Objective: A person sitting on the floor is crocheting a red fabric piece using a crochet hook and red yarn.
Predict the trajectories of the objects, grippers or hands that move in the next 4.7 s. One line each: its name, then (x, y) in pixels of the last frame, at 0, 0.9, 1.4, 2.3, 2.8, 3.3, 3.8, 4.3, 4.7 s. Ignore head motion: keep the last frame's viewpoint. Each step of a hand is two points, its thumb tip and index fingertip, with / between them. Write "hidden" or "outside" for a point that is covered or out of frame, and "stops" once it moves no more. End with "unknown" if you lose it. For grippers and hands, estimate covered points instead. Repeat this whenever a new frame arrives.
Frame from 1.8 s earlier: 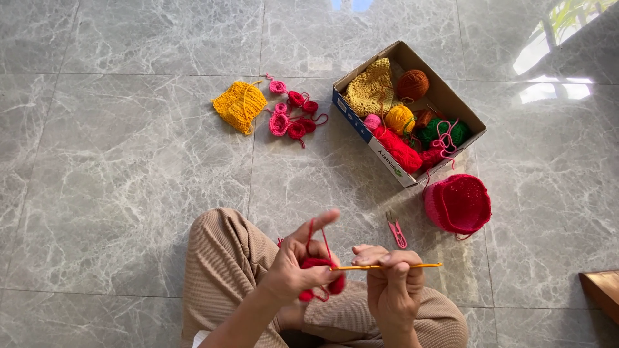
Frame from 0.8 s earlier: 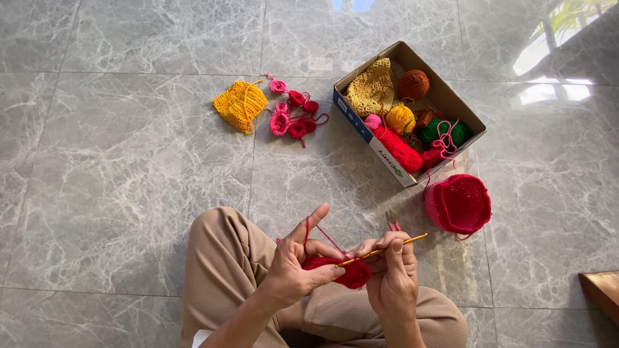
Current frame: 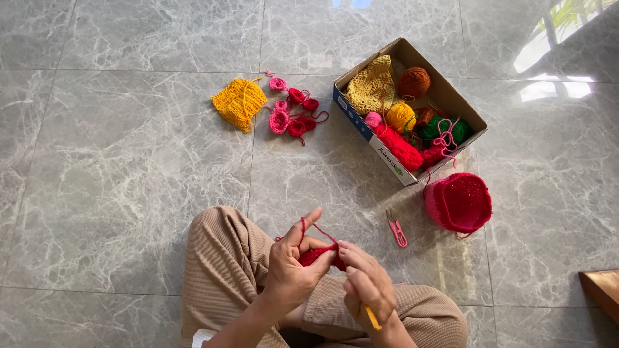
orange-gold crochet hook: (360, 293) (382, 276) (383, 283) (395, 276) (365, 272) (379, 269) (381, 271) (387, 255) (381, 276)
red crocheted fabric piece: (322, 257) (340, 273) (331, 270) (311, 276) (333, 261) (342, 264) (345, 267) (338, 274) (334, 267)
left hand: (334, 257)/(318, 209) (345, 273)/(332, 217) (332, 270)/(329, 209) (314, 277)/(337, 222) (354, 268)/(318, 210) (341, 271)/(332, 216) (346, 276)/(333, 216) (332, 276)/(336, 226) (328, 265)/(327, 222)
right hand: (342, 282)/(347, 273) (388, 283)/(377, 271) (381, 290)/(373, 276) (403, 278)/(390, 273) (363, 273)/(355, 268) (375, 265)/(377, 261) (383, 274)/(381, 268) (402, 254)/(387, 251) (377, 275)/(375, 268)

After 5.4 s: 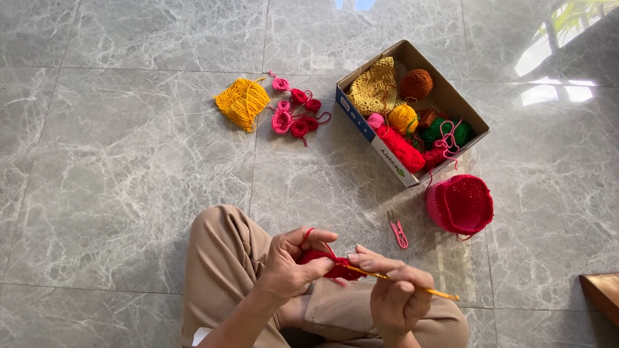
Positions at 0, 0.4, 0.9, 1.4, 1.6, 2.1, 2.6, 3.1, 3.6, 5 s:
orange-gold crochet hook: (399, 282) (370, 280) (388, 285) (362, 274) (378, 284) (389, 262) (365, 259) (379, 260) (380, 259) (390, 283)
red crocheted fabric piece: (331, 265) (336, 269) (334, 269) (337, 272) (324, 282) (316, 280) (335, 259) (347, 264) (349, 266) (333, 274)
left hand: (328, 266)/(334, 239) (342, 266)/(329, 214) (327, 265)/(327, 209) (345, 272)/(331, 211) (329, 276)/(337, 214) (319, 276)/(337, 227) (352, 268)/(324, 207) (344, 271)/(335, 212) (343, 276)/(338, 220) (327, 271)/(331, 226)
right hand: (407, 284)/(394, 276) (364, 283)/(362, 274) (387, 290)/(383, 277) (351, 274)/(350, 267) (376, 294)/(371, 280) (409, 260)/(391, 260) (365, 262)/(359, 253) (391, 267)/(382, 258) (392, 265)/(380, 256) (396, 281)/(386, 277)

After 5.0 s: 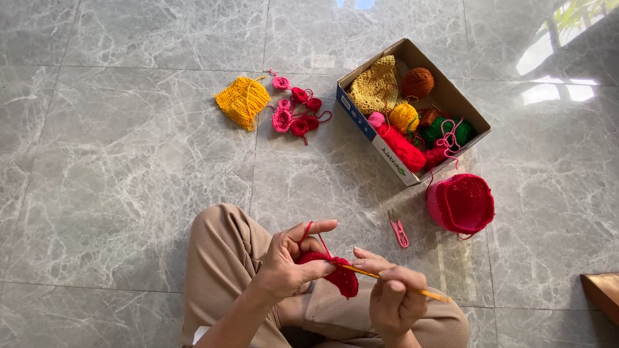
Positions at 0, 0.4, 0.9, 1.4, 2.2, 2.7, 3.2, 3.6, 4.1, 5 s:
orange-gold crochet hook: (392, 281) (376, 276) (361, 276) (375, 270) (391, 270) (367, 260) (382, 261) (386, 254) (368, 287) (382, 273)
red crocheted fabric piece: (334, 273) (339, 269) (332, 272) (340, 269) (310, 277) (335, 259) (349, 266) (340, 273) (329, 258) (346, 270)
left hand: (328, 269)/(332, 225) (342, 268)/(330, 209) (337, 270)/(331, 209) (347, 266)/(333, 210) (314, 268)/(338, 227) (355, 265)/(327, 207) (342, 271)/(339, 215) (330, 274)/(336, 224) (333, 258)/(323, 213) (347, 270)/(333, 209)
right hand: (397, 280)/(387, 276) (372, 281)/(368, 270) (349, 281)/(348, 272) (370, 268)/(365, 262) (408, 273)/(392, 269) (366, 262)/(362, 255) (388, 267)/(382, 259) (400, 254)/(388, 249) (356, 281)/(357, 276) (376, 276)/(377, 267)

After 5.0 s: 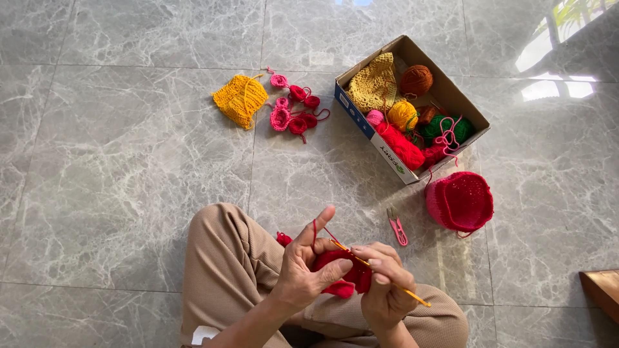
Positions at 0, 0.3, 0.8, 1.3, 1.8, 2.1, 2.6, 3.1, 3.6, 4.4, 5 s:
orange-gold crochet hook: (380, 273) (351, 264) (387, 268) (359, 269) (387, 271) (367, 262) (366, 265) (388, 254) (361, 284) (371, 267) (352, 268)
red crocheted fabric piece: (344, 270) (328, 259) (327, 262) (331, 271) (305, 276) (335, 260) (337, 257) (339, 269) (321, 257) (339, 273) (325, 264)
left hand: (346, 269)/(331, 209) (345, 265)/(324, 207) (321, 257)/(325, 211) (339, 264)/(330, 204) (309, 269)/(332, 226) (353, 266)/(324, 204) (342, 266)/(331, 209) (329, 271)/(333, 220) (335, 261)/(324, 214) (348, 284)/(350, 233) (342, 266)/(316, 202)
right hand: (375, 275)/(375, 266) (340, 261)/(341, 254) (390, 268)/(382, 263) (348, 273)/(348, 265) (402, 271)/(387, 268) (367, 260)/(362, 262) (358, 263)/(359, 259) (400, 254)/(387, 250) (345, 273)/(347, 269) (374, 269)/(364, 264) (341, 268)/(343, 263)

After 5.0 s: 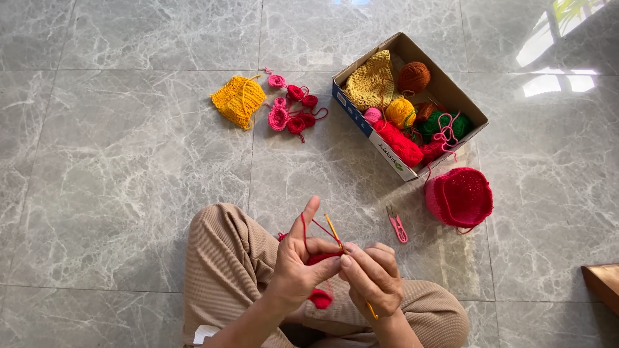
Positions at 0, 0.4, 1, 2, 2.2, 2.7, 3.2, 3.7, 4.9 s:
orange-gold crochet hook: (351, 267) (389, 272) (370, 271) (389, 260) (391, 259) (388, 277) (367, 249) (362, 245) (330, 233)
red crocheted fabric piece: (324, 263) (326, 266) (333, 269) (331, 280) (328, 275) (320, 303) (334, 266) (327, 262) (303, 250)
left hand: (341, 264)/(315, 201) (321, 257)/(319, 204) (337, 265)/(331, 204) (331, 282)/(341, 221) (341, 277)/(341, 218) (314, 292)/(347, 241) (347, 269)/(337, 217) (331, 253)/(336, 249) (306, 243)/(306, 246)
right hand: (340, 267)/(342, 261) (390, 270)/(382, 265) (363, 276)/(359, 266) (403, 261)/(388, 257) (401, 261)/(388, 256) (402, 284)/(386, 275) (376, 250)/(364, 246) (336, 263)/(337, 225) (384, 247)/(373, 238)

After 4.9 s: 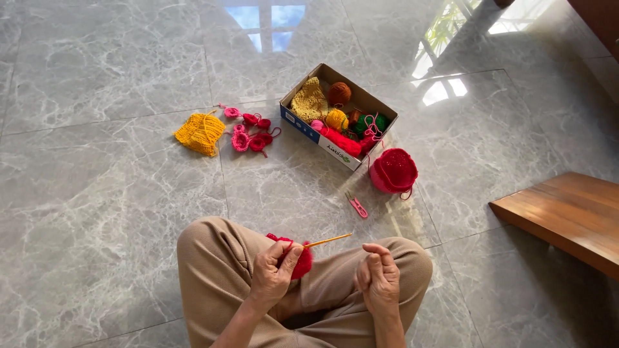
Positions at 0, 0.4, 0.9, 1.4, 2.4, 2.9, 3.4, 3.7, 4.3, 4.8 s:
orange-gold crochet hook: (324, 242) (340, 255) (355, 271) (375, 266) (384, 260) (382, 225) (353, 252) (384, 247) (376, 230) (365, 242)
red crocheted fabric piece: (298, 259) (325, 274) (328, 284) (340, 271) (342, 273) (342, 243) (320, 255) (344, 260) (347, 254) (337, 247)
left hand: (301, 252)/(301, 255) (314, 262)/(316, 264) (331, 274)/(329, 272) (342, 278)/(337, 206) (330, 268)/(343, 218) (332, 239)/(340, 206) (325, 249)/(332, 213) (331, 261)/(333, 213) (337, 252)/(332, 208) (341, 245)/(302, 193)
right hand: (376, 256)/(366, 247) (351, 267)/(340, 264) (355, 280)/(341, 247) (365, 260)/(361, 254) (382, 254)/(372, 257) (373, 222)/(369, 226) (341, 247)/(339, 239) (381, 243)/(371, 246) (383, 228)/(369, 231) (355, 240)/(349, 234)

